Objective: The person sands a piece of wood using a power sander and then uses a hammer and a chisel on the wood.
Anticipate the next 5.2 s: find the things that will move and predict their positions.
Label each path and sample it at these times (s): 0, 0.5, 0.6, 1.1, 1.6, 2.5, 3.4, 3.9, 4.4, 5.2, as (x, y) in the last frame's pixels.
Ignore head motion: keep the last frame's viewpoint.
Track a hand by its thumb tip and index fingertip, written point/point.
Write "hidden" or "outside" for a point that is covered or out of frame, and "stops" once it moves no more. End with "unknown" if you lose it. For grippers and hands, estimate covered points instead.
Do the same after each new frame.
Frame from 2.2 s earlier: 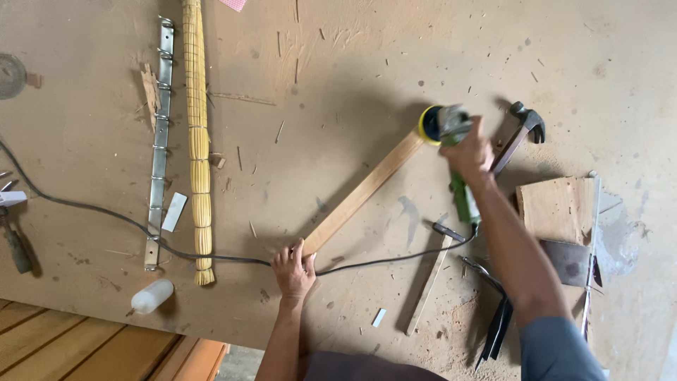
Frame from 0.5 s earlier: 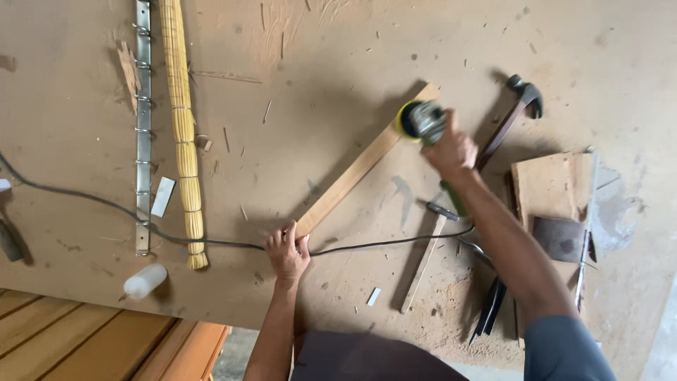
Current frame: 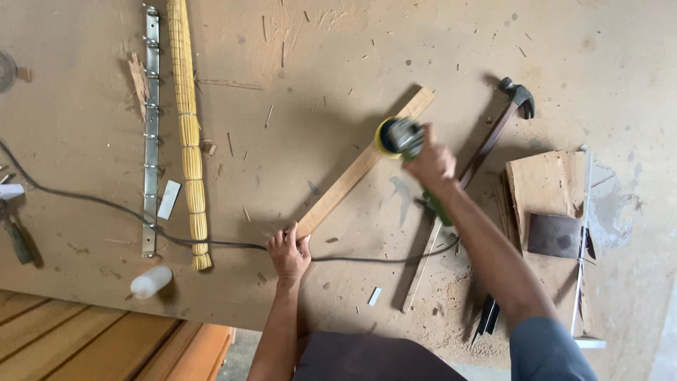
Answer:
green angle grinder with sanding disc: (417, 165) (419, 151) (432, 143) (369, 224) (350, 238) (325, 267) (395, 259) (315, 229) (259, 174) (263, 178)
long wooden strip: (363, 164) (363, 164) (361, 167) (359, 166) (359, 166) (359, 166) (359, 166) (359, 166) (359, 166) (395, 154)
left hand: (308, 236)/(294, 223) (307, 235)/(297, 223) (307, 234)/(297, 223) (293, 250)/(270, 234) (242, 274)/(230, 262) (239, 284)/(237, 270) (356, 306)/(355, 288) (327, 268)/(309, 242) (265, 212)/(242, 193) (336, 239)/(322, 225)
right hand: (401, 166)/(423, 127) (405, 149)/(424, 111) (420, 137)/(442, 101) (362, 230)/(370, 191) (342, 242)/(347, 202) (321, 267)/(321, 232) (398, 230)/(407, 228) (333, 227)/(345, 202) (459, 305)/(478, 303) (482, 310)/(510, 320)

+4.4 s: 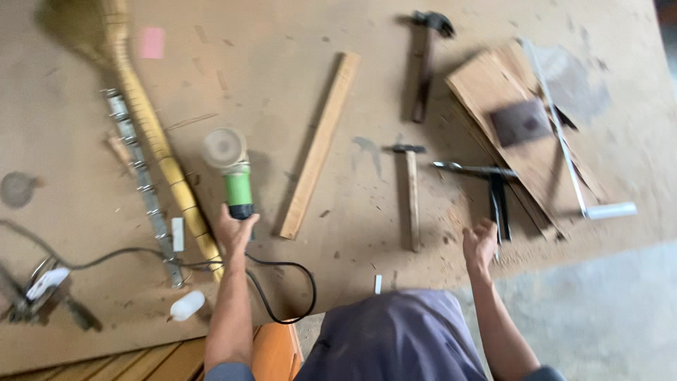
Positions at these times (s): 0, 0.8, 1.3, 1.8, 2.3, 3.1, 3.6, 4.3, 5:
long wooden strip: (319, 145) (343, 120) (361, 126) (361, 130) (374, 132) (335, 125) (331, 126) stops
dark metal chisel: (504, 210) (504, 210) (504, 210) (501, 219) (545, 200) (437, 242) (405, 241) (401, 232) (402, 236)
left hand: (257, 215)/(233, 207) (330, 216)/(313, 209) (351, 185)/(346, 185) (362, 194)/(355, 192) (383, 178)/(382, 184) (380, 175)/(360, 176) (387, 184)/(388, 155) (392, 182)/(393, 157) (390, 190)/(393, 161)
right hand: (465, 229)/(483, 219) (489, 224)/(518, 221) (504, 255)/(517, 251) (481, 250)/(482, 241) (552, 216)/(557, 193) (427, 240)/(421, 229) (404, 234)/(400, 224) (402, 224)/(401, 217) (403, 230)/(398, 226)

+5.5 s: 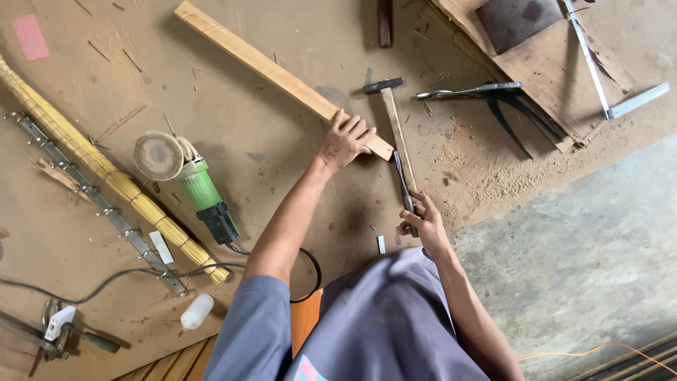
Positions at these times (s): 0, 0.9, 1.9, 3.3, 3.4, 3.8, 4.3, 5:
dark metal chisel: (406, 195) (422, 187) (438, 188) (433, 144) (423, 152) (435, 163) (428, 163) (430, 167)
left hand: (369, 152)/(373, 130) (363, 156)/(386, 147) (378, 152)/(375, 138) (374, 147)/(381, 125) (372, 149)/(379, 129) (391, 151)/(403, 138) (423, 190)/(440, 152) (396, 170)/(412, 152)
right hand: (405, 212)/(409, 192) (448, 206)/(433, 188) (451, 195)/(447, 184) (438, 136)/(438, 141) (423, 153)/(425, 148) (445, 166)/(444, 160) (437, 164)/(438, 159) (438, 167)/(436, 163)

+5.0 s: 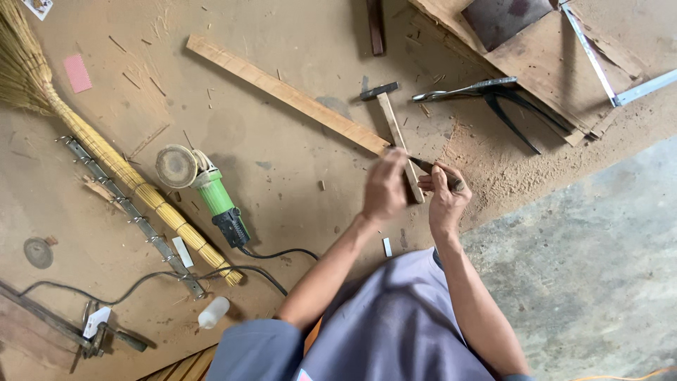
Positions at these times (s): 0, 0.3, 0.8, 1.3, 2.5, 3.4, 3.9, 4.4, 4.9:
dark metal chisel: (429, 168) (426, 170) (425, 168) (397, 136) (383, 137) (392, 136) (395, 136) (394, 136) (390, 137)
small hammer with light wooden handle: (398, 141) (398, 141) (398, 141) (398, 141) (398, 141) (441, 204) (477, 198) (437, 182) (437, 186)
left hand: (396, 173)/(410, 154) (415, 177)/(435, 156) (368, 149)/(370, 129) (388, 144)/(399, 118) (397, 144)/(392, 135) (404, 145)/(396, 137) (404, 144)/(396, 137) (405, 147)/(395, 142) (400, 144)/(391, 146)
right hand: (437, 167)/(436, 165) (426, 173)/(429, 164) (422, 175)/(425, 165) (390, 142)/(393, 135) (416, 188)/(424, 156) (447, 211)/(434, 197) (464, 218)/(456, 205) (441, 194)/(439, 193) (436, 198)/(437, 190)

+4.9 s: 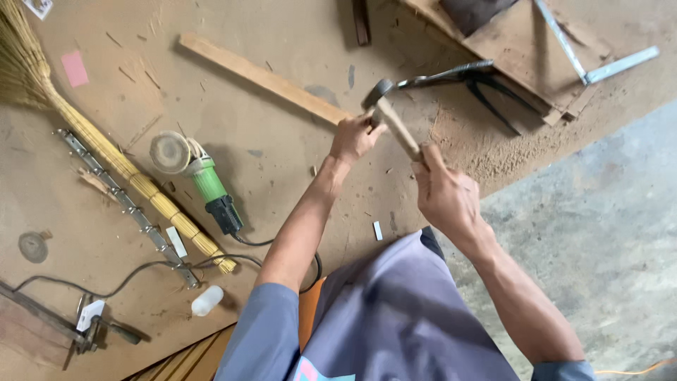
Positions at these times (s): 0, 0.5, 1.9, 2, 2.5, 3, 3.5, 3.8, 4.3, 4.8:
dark metal chisel: (373, 119) (346, 122) (342, 148) (338, 152) (302, 183) (301, 178) stops
small hammer with light wooden handle: (416, 155) (462, 192) (425, 162) stops
left hand: (384, 127)/(376, 128) (352, 126)/(351, 130) (360, 154)/(367, 138) (357, 155)/(364, 138) (314, 179)/(307, 165) (306, 194)/(286, 189) (306, 189)/(282, 188) (304, 186)/(282, 188) (305, 186)/(285, 187) (304, 193)/(287, 188)
right hand: (416, 167)/(418, 161) (453, 194)/(464, 179) (466, 169)/(494, 140) (458, 171)/(486, 133) (444, 145)/(447, 129) (449, 125)/(452, 128) (469, 111)/(470, 111) (438, 137)/(450, 108) (510, 143)/(532, 123) (461, 160)/(477, 136)

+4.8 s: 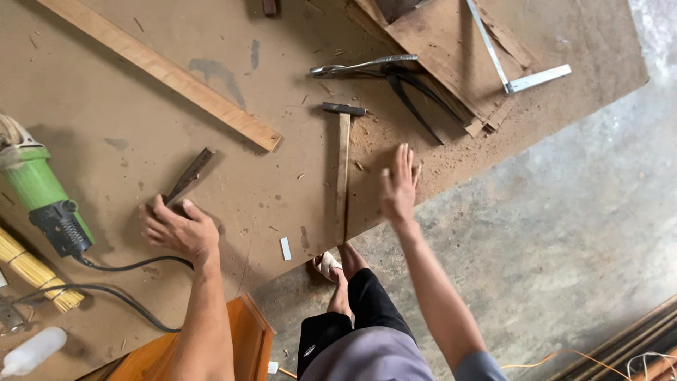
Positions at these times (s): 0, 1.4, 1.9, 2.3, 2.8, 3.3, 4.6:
left hand: (184, 202)/(156, 196) (185, 201)/(156, 196) (186, 201)/(156, 196) (182, 200)/(156, 196) (183, 200)/(156, 196) (184, 201)/(157, 197) (162, 222)/(134, 216)
right hand: (382, 170)/(399, 144) (269, 138)/(275, 136) (274, 154)/(262, 139) (275, 147)/(269, 117) (276, 154)/(263, 124) (273, 156)/(261, 127) (45, 374)/(34, 343)

